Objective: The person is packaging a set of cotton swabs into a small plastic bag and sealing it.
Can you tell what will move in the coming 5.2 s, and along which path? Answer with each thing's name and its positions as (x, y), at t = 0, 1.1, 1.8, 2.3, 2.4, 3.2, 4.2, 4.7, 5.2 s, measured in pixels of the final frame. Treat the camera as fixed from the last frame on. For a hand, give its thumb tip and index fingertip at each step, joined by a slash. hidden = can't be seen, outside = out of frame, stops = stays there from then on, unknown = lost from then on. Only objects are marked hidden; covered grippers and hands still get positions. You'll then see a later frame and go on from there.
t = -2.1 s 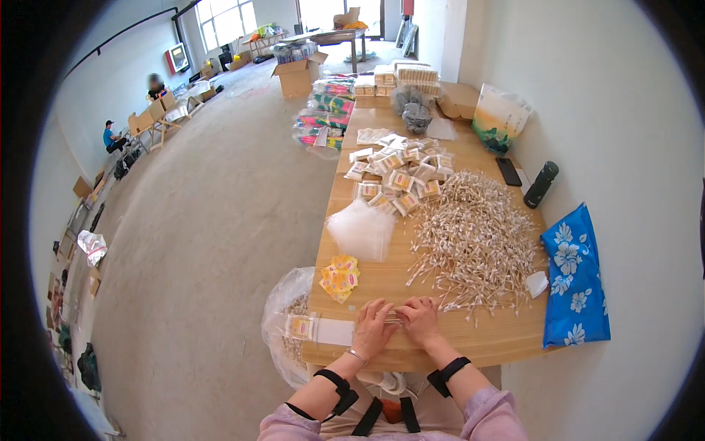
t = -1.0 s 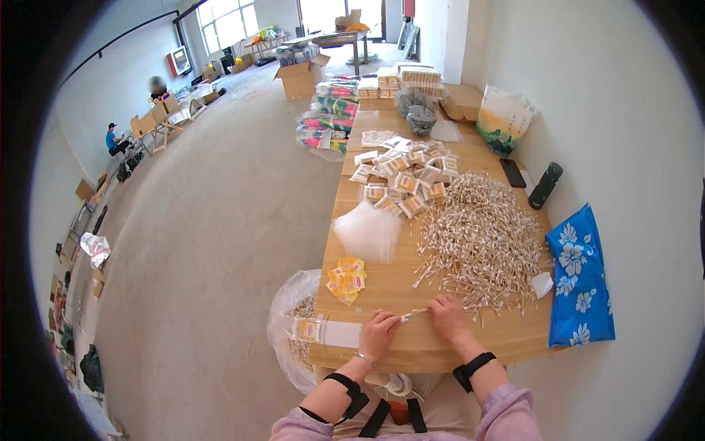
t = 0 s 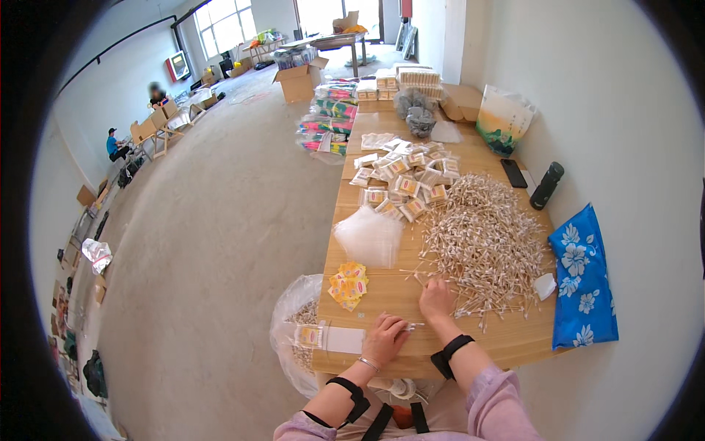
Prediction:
bunch of cotton swabs: (405, 327) (392, 324) (393, 328) (391, 330) (391, 329) (397, 330) (389, 336) stops
left hand: (407, 333)/(405, 325) (389, 324)/(383, 307) (384, 319)/(386, 307) (381, 316)/(384, 306) (380, 317)/(383, 306) (377, 317)/(380, 307) stops
right hand: (425, 287)/(430, 283) (400, 316)/(400, 313) (395, 337)/(403, 312) (389, 346)/(399, 317) (388, 345)/(399, 316) (407, 325)/(416, 305) (386, 350)/(395, 323) (394, 328)/(398, 310) (390, 347)/(399, 319)

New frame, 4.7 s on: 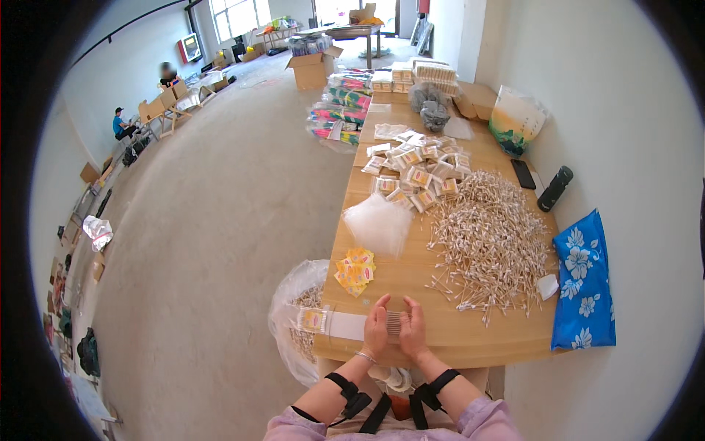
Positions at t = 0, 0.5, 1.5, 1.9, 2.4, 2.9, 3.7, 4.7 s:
left hand: (381, 306)/(387, 297) (378, 304)/(386, 295) (370, 304)/(381, 295) (369, 305)/(382, 295) (391, 355)/(391, 334) (396, 355)/(392, 329) (400, 348)/(392, 322) (398, 342)/(393, 319)
right hand: (399, 316)/(403, 299) (393, 336)/(405, 308) (408, 316)/(417, 294) (391, 340)/(407, 310) (385, 355)/(405, 312) (388, 355)/(404, 311) unknown

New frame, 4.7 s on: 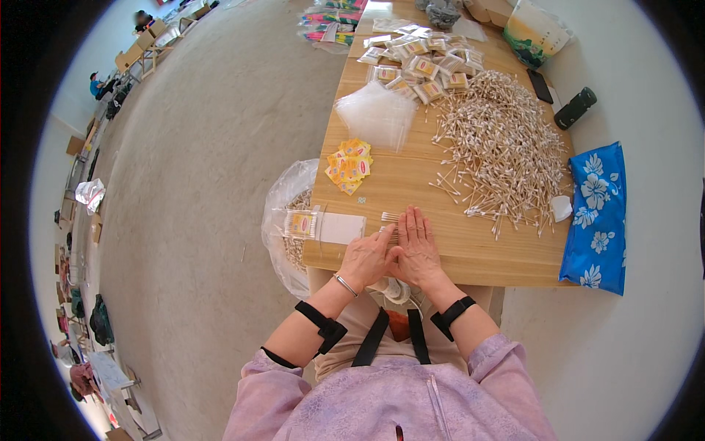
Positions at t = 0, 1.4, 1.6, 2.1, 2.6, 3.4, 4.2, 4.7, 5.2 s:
left hand: (397, 250)/(391, 222) (423, 191)/(424, 182) (425, 191)/(423, 188) (390, 197)/(390, 194) (385, 214)/(387, 214) (369, 217)/(373, 203) (367, 216)/(374, 203) (363, 217)/(375, 205) (360, 219)/(371, 207)
right hand: (391, 255)/(405, 214) (376, 259)/(401, 219) (377, 261)/(401, 221) (376, 259)/(401, 215) (375, 261)/(401, 215) (376, 259)/(400, 218) (395, 239)/(407, 209) (378, 259)/(397, 223) (375, 259)/(395, 222)

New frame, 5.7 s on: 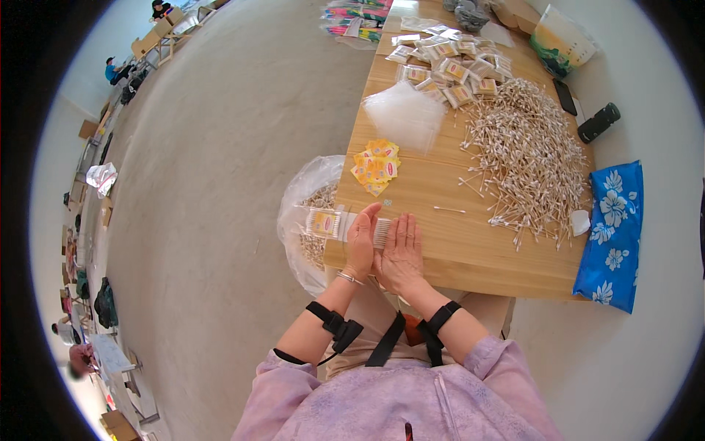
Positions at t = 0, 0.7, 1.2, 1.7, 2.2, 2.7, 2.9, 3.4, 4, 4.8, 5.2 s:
bunch of cotton swabs: (383, 233) (365, 230) (365, 229) (355, 227) (345, 225) (335, 224) (325, 221) stops
bunch of cotton swabs: hidden hidden hidden hidden hidden hidden hidden hidden hidden (452, 219) (453, 234)
left hand: (362, 213)/(376, 204) (346, 213)/(358, 200) (356, 216)/(358, 200) (322, 211)/(327, 202) (317, 209)/(328, 202) (301, 206)/(323, 197) (302, 206)/(324, 196) (322, 208)/(331, 199) (426, 231)/(434, 206) (445, 240)/(453, 238) (447, 241)/(452, 240)

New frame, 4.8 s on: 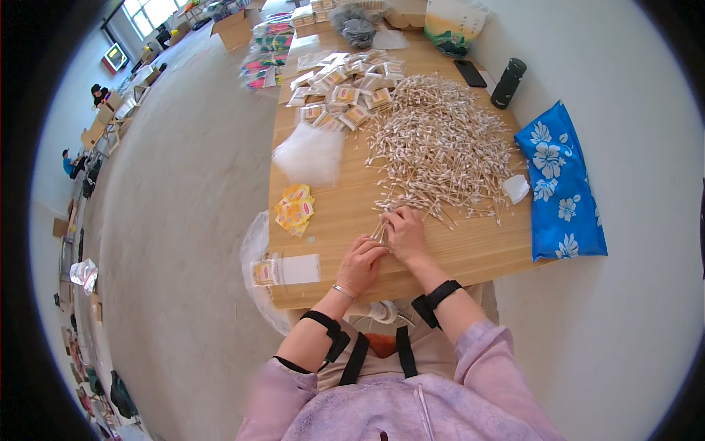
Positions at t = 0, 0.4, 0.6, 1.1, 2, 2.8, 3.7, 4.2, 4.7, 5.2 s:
bunch of cotton swabs: (381, 234) (384, 247) (382, 247) (384, 252) (383, 250) (387, 251) (387, 250) (384, 250) (366, 251) (366, 258)
left hand: (380, 255)/(386, 251) (381, 256)/(384, 253) (373, 247)/(373, 236) (369, 244)/(364, 227) (371, 244)/(360, 223) (383, 250)/(377, 236) (376, 247)/(372, 228) (368, 239)/(369, 231) (345, 231)/(351, 224) (344, 231)/(350, 223)
right hand: (390, 224)/(390, 217) (418, 208)/(423, 204) (396, 230)/(409, 216) (394, 228)/(390, 221) (382, 213)/(375, 209) (401, 221)/(398, 217) (403, 224)/(402, 221) (397, 239)/(403, 224) (364, 274)/(373, 236) (362, 284)/(373, 244)

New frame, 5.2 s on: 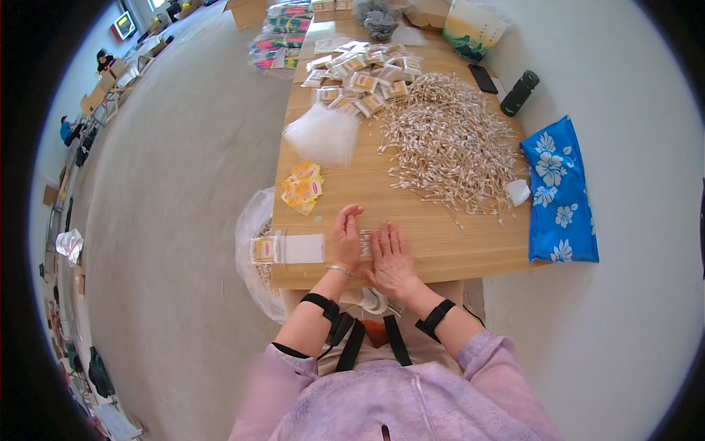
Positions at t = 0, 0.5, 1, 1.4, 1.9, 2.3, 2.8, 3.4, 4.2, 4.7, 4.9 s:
left hand: (349, 215)/(355, 208) (343, 215)/(349, 205) (345, 225)/(352, 212) (345, 223)/(353, 210) (343, 223)/(353, 209) (340, 222)/(350, 208) (340, 221)/(350, 210) (341, 222)/(351, 210) (372, 281)/(367, 251) stops
right hand: (361, 270)/(376, 230) (383, 241)/(397, 209) (387, 225)/(392, 206) (382, 227)/(388, 207) (363, 270)/(378, 228) (375, 254)/(386, 221) (382, 226)/(388, 206) (363, 266)/(374, 229) stops

